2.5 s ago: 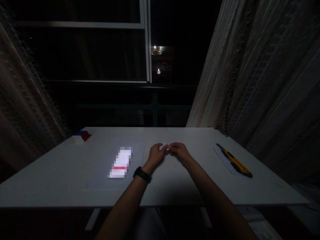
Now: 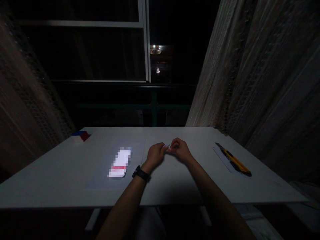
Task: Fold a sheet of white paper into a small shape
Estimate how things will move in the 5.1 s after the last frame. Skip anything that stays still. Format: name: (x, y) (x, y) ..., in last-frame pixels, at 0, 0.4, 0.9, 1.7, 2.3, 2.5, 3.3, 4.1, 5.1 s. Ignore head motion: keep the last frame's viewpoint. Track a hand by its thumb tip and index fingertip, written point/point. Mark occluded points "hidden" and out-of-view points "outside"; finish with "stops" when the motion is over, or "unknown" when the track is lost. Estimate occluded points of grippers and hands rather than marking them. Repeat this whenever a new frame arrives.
right hand: (168, 151)/(172, 146) (169, 151)/(174, 145) (170, 148)/(173, 145) (169, 147)/(171, 149) (168, 148)/(170, 148) (168, 147)/(169, 147) (170, 146)/(168, 148) (174, 153)/(169, 153) (173, 144)/(172, 153)

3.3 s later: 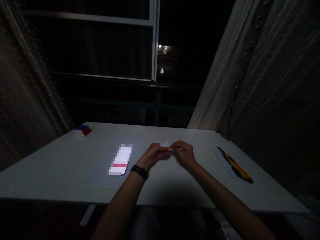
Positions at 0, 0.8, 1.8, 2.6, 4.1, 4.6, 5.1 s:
left hand: (168, 149)/(168, 147) (169, 152)/(170, 151) (171, 147)/(169, 151) (171, 146)/(170, 151) (175, 147)/(172, 152) (172, 145)/(170, 151) (171, 143)/(169, 151)
right hand: (172, 147)/(170, 148) (176, 155)/(171, 154) (176, 145)/(174, 154) (173, 149)/(173, 154) (176, 147)/(176, 154) (175, 148)/(174, 156) (172, 149)/(172, 156)

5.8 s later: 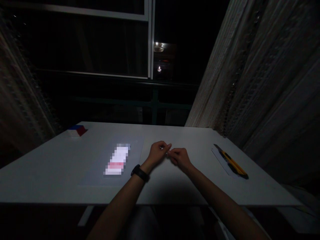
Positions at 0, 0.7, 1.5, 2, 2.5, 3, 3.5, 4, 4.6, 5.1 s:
small folded white paper: (166, 150) (166, 150) (165, 150) (165, 150) (167, 151) (166, 152) (167, 152) (168, 153) (168, 152) (172, 147)
right hand: (168, 152)/(170, 158) (168, 153)/(169, 161) (167, 155)/(168, 163) (166, 154)/(168, 163) (167, 155)/(167, 163) (166, 153)/(167, 161) (169, 149)/(168, 160) (169, 151)/(168, 161) (169, 149)/(168, 159) (175, 143)/(172, 152)

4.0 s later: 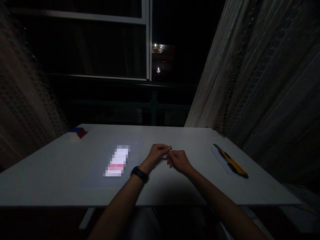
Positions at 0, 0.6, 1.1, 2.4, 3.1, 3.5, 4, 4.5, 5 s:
small folded white paper: (167, 154) (167, 153) (171, 148) (170, 147) (169, 147) (170, 152) (167, 149) stops
left hand: (171, 148)/(171, 152) (169, 144)/(171, 150) (170, 146)/(168, 153) (169, 146)/(169, 150) (169, 148)/(169, 150) (171, 149)/(171, 150) (168, 146)/(165, 142) stops
right hand: (168, 151)/(167, 162) (168, 150)/(167, 160) (174, 144)/(171, 153) (173, 147)/(175, 145) (173, 148)/(172, 142) (173, 148)/(172, 144) (170, 150)/(170, 147) (169, 153)/(169, 148) (170, 153)/(169, 148)

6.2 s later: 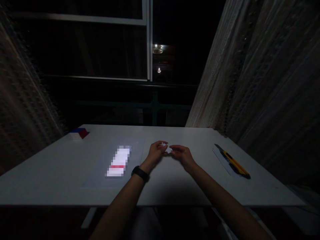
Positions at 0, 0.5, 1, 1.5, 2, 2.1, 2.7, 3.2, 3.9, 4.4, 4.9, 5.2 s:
left hand: (169, 146)/(168, 144) (169, 149)/(168, 146) (170, 149)/(168, 147) (171, 150)/(170, 147) (173, 153)/(169, 148) (173, 153)/(169, 149) (172, 151)/(168, 148) (171, 148)/(167, 145) (171, 148)/(167, 144) (171, 152)/(168, 146) stops
right hand: (172, 152)/(170, 148) (171, 152)/(171, 150) (171, 151)/(171, 150) (172, 149)/(172, 149) (173, 150)/(173, 151) (173, 151)/(173, 151) (172, 149)/(173, 150) (169, 145)/(172, 146) (168, 144)/(173, 139) (168, 148)/(171, 144) (168, 148)/(169, 144) (170, 146)/(172, 144)

